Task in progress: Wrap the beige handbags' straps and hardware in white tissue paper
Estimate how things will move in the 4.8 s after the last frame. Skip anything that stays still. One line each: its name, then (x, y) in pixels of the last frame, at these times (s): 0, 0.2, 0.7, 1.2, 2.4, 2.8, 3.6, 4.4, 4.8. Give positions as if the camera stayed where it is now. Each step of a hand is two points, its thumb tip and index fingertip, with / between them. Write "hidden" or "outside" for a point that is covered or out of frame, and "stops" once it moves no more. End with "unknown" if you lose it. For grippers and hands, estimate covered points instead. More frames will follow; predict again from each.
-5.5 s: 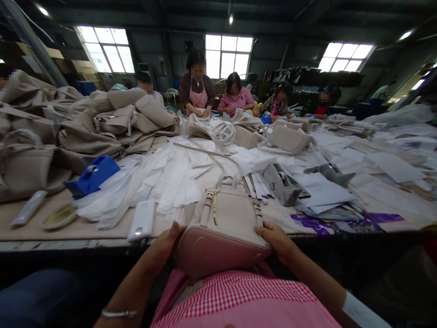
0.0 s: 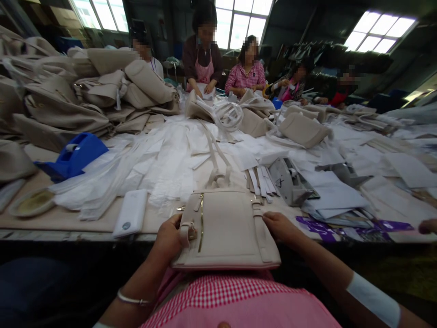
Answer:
beige handbag: (225, 230) (226, 231) (221, 227) (217, 228) (211, 233) (210, 226) (212, 221) (218, 231) (220, 232)
white tissue paper piece: hidden hidden hidden hidden hidden hidden hidden (263, 216) (248, 212)
left hand: (197, 227)/(195, 218) (197, 221)/(195, 216) (230, 231)/(234, 212) (251, 202)/(253, 208) (241, 206)/(243, 215) (243, 206)/(242, 210) (244, 205)/(243, 210) (251, 203)/(253, 199) (248, 200)/(238, 173)
right hand: (263, 211)/(265, 223) (258, 221)/(267, 230) (247, 225)/(252, 232) (244, 222)/(240, 225) (234, 199)/(241, 212) (259, 197)/(262, 207) unknown

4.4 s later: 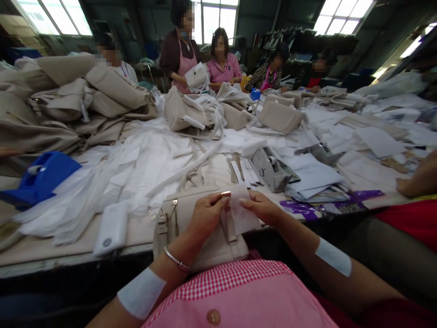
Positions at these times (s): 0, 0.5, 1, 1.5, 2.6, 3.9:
white tissue paper piece: (242, 208) (227, 207) (230, 210) (228, 212) (224, 210) (229, 210)
left hand: (228, 198)/(231, 193) (225, 195)/(213, 170) (219, 197)/(224, 208) (222, 201)/(228, 203) (223, 199)/(230, 201) (232, 204)/(232, 218)
right hand: (238, 205)/(232, 205) (223, 208)/(219, 202) (222, 208)/(220, 207) (224, 211)/(229, 215) (224, 192)/(222, 196) (281, 165)/(279, 163)

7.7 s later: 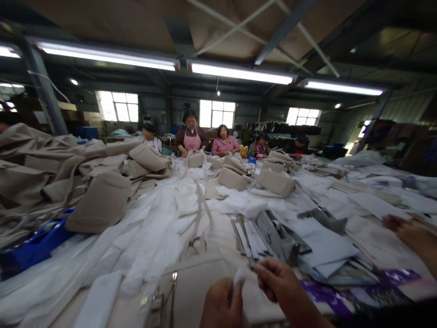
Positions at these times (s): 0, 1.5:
right hand: (253, 264)/(259, 277) (247, 284)/(250, 297)

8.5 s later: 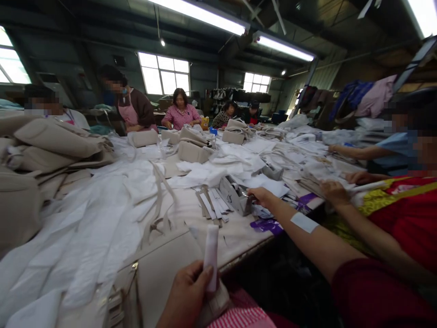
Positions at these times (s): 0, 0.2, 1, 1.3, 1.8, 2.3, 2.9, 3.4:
beige handbag: (164, 278) (165, 279) (162, 280) (162, 283) (162, 291) (162, 293) stops
left hand: (214, 267)/(217, 280) (215, 265)/(218, 278) (214, 264)/(217, 277) (214, 264)/(216, 277) (211, 264)/(214, 278) (209, 268)/(205, 255) (209, 267)/(207, 267) (208, 266)/(215, 264)

